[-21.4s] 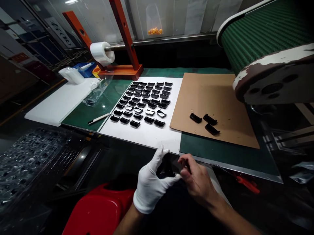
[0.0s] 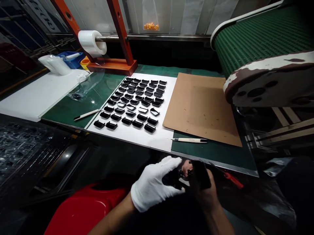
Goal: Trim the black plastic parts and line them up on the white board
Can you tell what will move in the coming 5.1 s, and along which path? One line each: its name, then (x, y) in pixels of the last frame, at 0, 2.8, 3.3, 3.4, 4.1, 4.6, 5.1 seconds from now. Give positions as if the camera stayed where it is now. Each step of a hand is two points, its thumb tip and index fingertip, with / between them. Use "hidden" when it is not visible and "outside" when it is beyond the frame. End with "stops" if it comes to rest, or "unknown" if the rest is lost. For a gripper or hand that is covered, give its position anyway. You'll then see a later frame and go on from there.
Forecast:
white trimming knife: (189, 140) (189, 140) (189, 140) (189, 140) (189, 140) (189, 141) (189, 156)
black plastic part: (173, 178) hidden hidden hidden (168, 150) (157, 152) (157, 156)
black plastic part: (201, 175) (178, 118) stops

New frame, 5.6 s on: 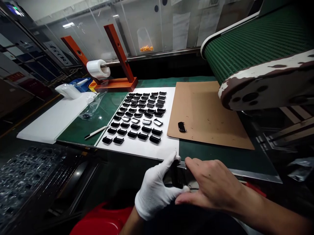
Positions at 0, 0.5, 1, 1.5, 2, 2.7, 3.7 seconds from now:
black plastic part: (173, 174) (177, 175) (179, 176) (177, 174) (179, 175) (180, 174) (178, 171)
left hand: (186, 189)/(176, 153) (190, 191)/(179, 154) (193, 190)/(182, 157) (190, 188)/(178, 156) (192, 189)/(181, 155) (192, 188)/(181, 156) (189, 183)/(178, 154)
right hand: (175, 198)/(190, 176) (177, 200)/(190, 176) (178, 198)/(192, 175) (178, 197)/(190, 177) (178, 200)/(192, 174) (180, 196)/(192, 175) (181, 191)/(190, 177)

